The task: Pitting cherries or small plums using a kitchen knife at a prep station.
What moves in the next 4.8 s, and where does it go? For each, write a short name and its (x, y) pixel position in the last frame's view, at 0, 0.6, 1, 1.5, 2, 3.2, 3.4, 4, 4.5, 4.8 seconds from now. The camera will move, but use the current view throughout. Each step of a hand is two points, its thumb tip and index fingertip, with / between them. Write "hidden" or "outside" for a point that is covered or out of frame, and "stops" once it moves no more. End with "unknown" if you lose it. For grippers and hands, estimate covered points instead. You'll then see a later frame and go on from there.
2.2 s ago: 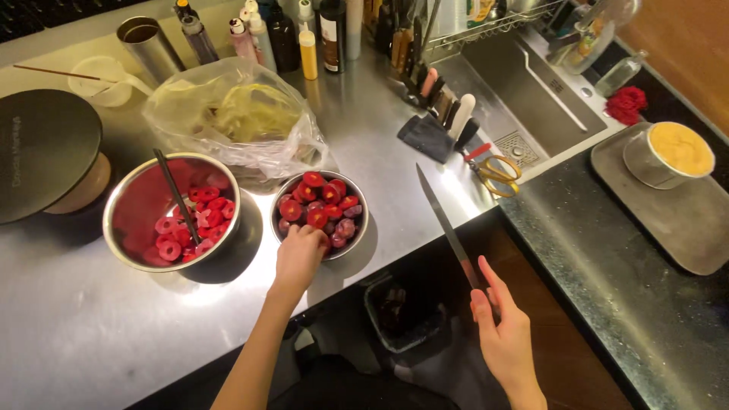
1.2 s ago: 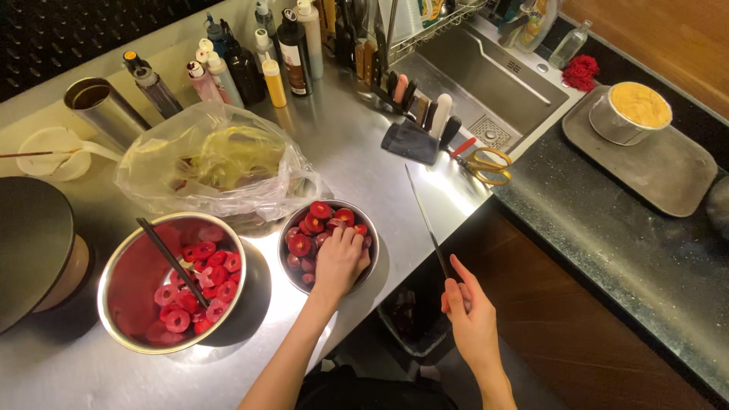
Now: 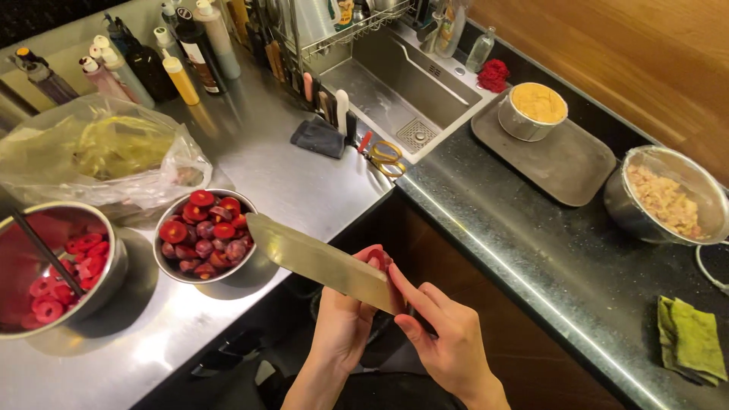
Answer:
large kitchen knife with black handle: (347, 274) (380, 285) (381, 295) (378, 302) (381, 303) (381, 296) (387, 288) (369, 319) (379, 307) (383, 312)
red plum half: (379, 262) (405, 282) (413, 300) (417, 291) (416, 298) (416, 296) (413, 311) (407, 288) (412, 295) (419, 311)
left hand: (367, 262)/(376, 249) (399, 291)/(400, 272) (406, 308)/(412, 282) (413, 319)/(408, 274) (414, 331)/(414, 284) (410, 327)/(408, 278) (408, 332)/(413, 289) (405, 316)/(402, 274) (408, 326)/(400, 281) (412, 341)/(407, 293)
right hand: (390, 316)/(396, 266) (433, 331)/(425, 281) (445, 342)/(429, 292) (439, 345)/(435, 281) (447, 350)/(430, 290) (452, 347)/(430, 285) (457, 348)/(424, 290) (434, 356)/(427, 284) (443, 344)/(428, 284) (456, 354)/(428, 301)

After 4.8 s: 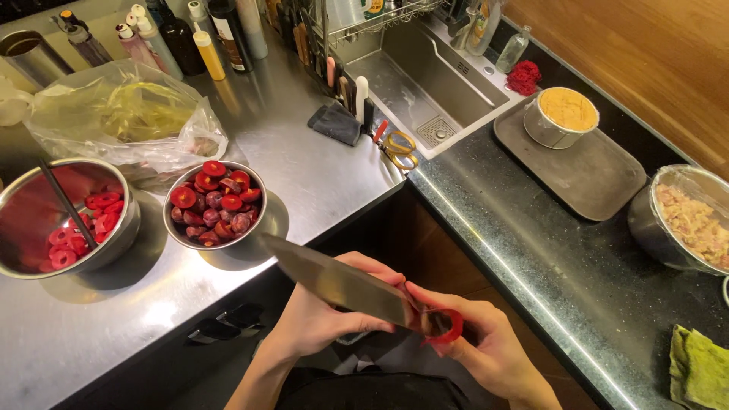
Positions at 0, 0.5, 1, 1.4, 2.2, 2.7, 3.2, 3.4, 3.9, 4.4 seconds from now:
large kitchen knife with black handle: (368, 295) (346, 304) (348, 305) (346, 308) (377, 271) (393, 243) (314, 282) (317, 284) (316, 311) (320, 297)
red plum half: (401, 296) (395, 281) (391, 281) (392, 286) (328, 270) (329, 270) (349, 271) (353, 273) (358, 286) (361, 285)
left hand: (390, 325)/(391, 277) (389, 307)/(395, 265) (378, 303)/(391, 266) (378, 303)/(391, 270) (331, 282)/(323, 249) (329, 280)/(321, 254) (353, 291)/(343, 259) (357, 295)/(346, 260) (362, 322)/(349, 269) (365, 316)/(353, 284)
right hand: (434, 344)/(415, 291) (418, 331)/(412, 285) (416, 331)/(415, 281) (417, 344)/(412, 282) (395, 263)/(375, 290) (402, 274)/(404, 246) (367, 323)/(367, 268) (373, 323)/(371, 273) (379, 348)/(375, 283) (386, 348)/(381, 286)

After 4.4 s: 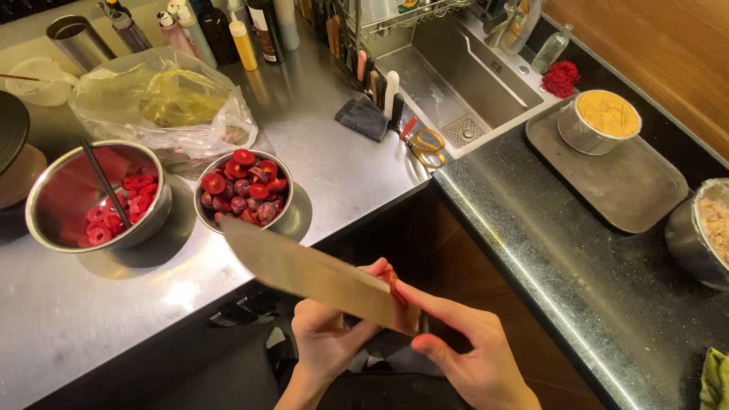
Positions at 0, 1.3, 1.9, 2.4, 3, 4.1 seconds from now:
large kitchen knife with black handle: (347, 289) (353, 296) (357, 299) (358, 295) (363, 291) (416, 265)
red plum half: (387, 281) (401, 284) (401, 280) (404, 281) (410, 281) (210, 236)
left hand: (390, 312)/(380, 280) (395, 319)/(397, 261) (398, 311)/(398, 256) (395, 307)/(396, 253) (406, 317)/(403, 265) (206, 245)/(205, 227)
right hand: (412, 346)/(408, 283) (427, 348)/(417, 284) (422, 348)/(425, 290) (424, 348)/(421, 283) (429, 348)/(430, 284) (425, 266)/(413, 281)

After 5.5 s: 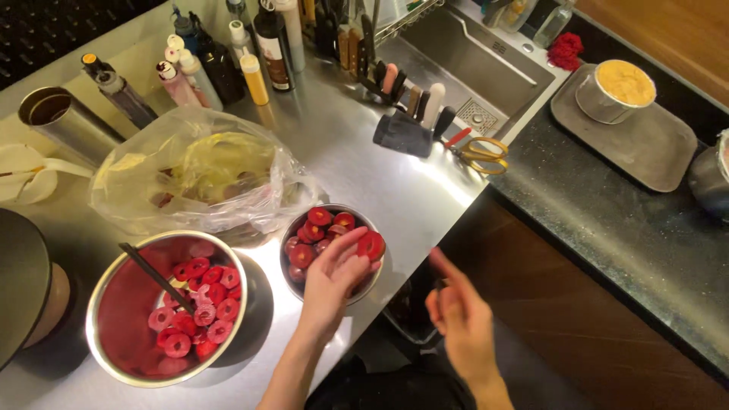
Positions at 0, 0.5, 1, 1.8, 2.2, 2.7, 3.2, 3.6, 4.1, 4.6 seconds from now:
large kitchen knife with black handle: hidden (469, 279) (569, 314) (606, 362) (595, 356) (606, 391) (602, 379) (531, 362) (580, 390) (595, 404)
red plum half: (370, 246) (497, 269) (588, 305) (618, 350) (650, 363) (620, 349) (642, 358) (615, 341) (625, 354) (650, 376)
left hand: (366, 260)/(366, 232) (502, 296)/(477, 258) (599, 335)/(559, 299) (626, 389)/(591, 331) (662, 408)/(622, 330) (634, 380)/(608, 327) (661, 401)/(618, 333) (630, 374)/(594, 321) (634, 385)/(612, 337) (642, 401)/(640, 362)
right hand: (445, 290)/(436, 258) (518, 325)/(524, 279) (637, 366)/(622, 309) outside/(624, 337) (708, 404)/(625, 339) outside/(649, 346) outside/(642, 343) (624, 399)/(592, 327) outside/(634, 345) outside/(643, 363)

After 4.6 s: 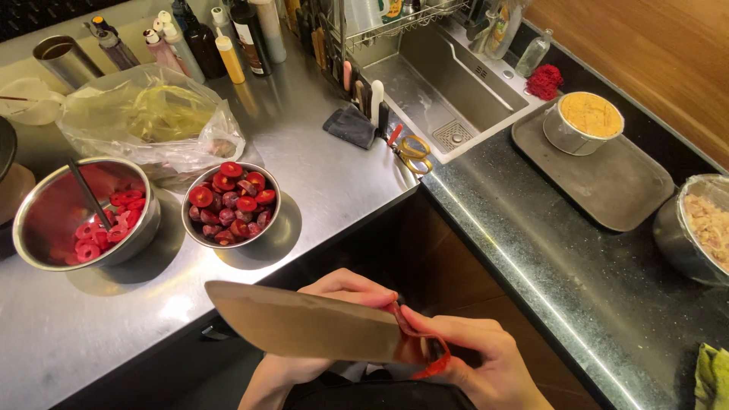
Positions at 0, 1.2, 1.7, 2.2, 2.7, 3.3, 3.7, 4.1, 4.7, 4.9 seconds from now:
large kitchen knife with black handle: (344, 331) (340, 347) (341, 323) (338, 327) (353, 312) (335, 329) (338, 323) (346, 311) (350, 292) (347, 305)
red plum half: (390, 311) (381, 314) (391, 296) (386, 300) (388, 308) (381, 299) (385, 299) (387, 297) (388, 277) (391, 281)
left hand: (372, 329)/(387, 297) (372, 331)/(389, 294) (388, 339)/(391, 277) (381, 326)/(385, 287) (383, 342)/(384, 299) (390, 340)/(382, 277) (365, 324)/(378, 273) (385, 335)/(380, 279) (380, 313)/(375, 254) (383, 307)/(389, 265)
right hand: (432, 375)/(410, 313) (412, 373)/(404, 306) (412, 361)/(412, 301) (412, 359)/(411, 296) (436, 366)/(409, 306) (409, 361)/(406, 301) (415, 369)/(415, 298) (420, 356)/(415, 295) (420, 334)/(414, 285) (408, 347)/(413, 278)

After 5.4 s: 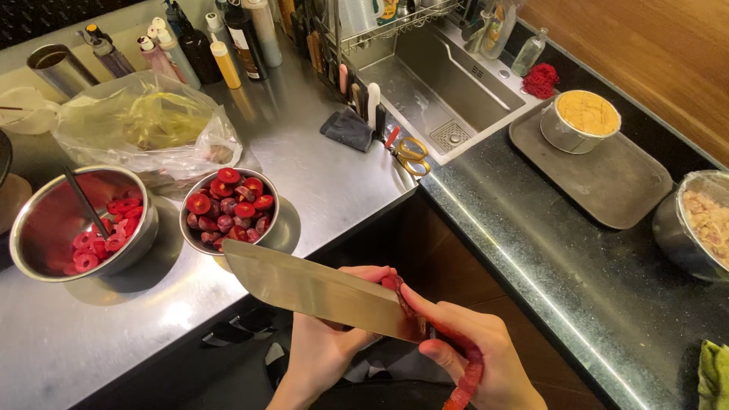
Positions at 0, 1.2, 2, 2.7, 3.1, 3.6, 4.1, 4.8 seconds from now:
large kitchen knife with black handle: (351, 300) (347, 309) (351, 324) (357, 308) (403, 286) (406, 303) (399, 312) (442, 312)
red plum half: (390, 285) (388, 290) (392, 301) (396, 295) (383, 304) (314, 298) (188, 269) hidden
left hand: (391, 322)/(381, 274) (393, 324)/(381, 269) (374, 310)/(389, 275) (397, 329)/(387, 286) (386, 324)/(373, 287) (291, 295)/(324, 280) (172, 274)/(186, 263) (20, 229)/outside
right hand: (417, 349)/(412, 286) (404, 351)/(404, 293) (414, 359)/(408, 302) (414, 354)/(418, 292) (432, 315)/(404, 276) (412, 296)/(405, 298) (390, 321)/(396, 329) (418, 329)/(435, 323)

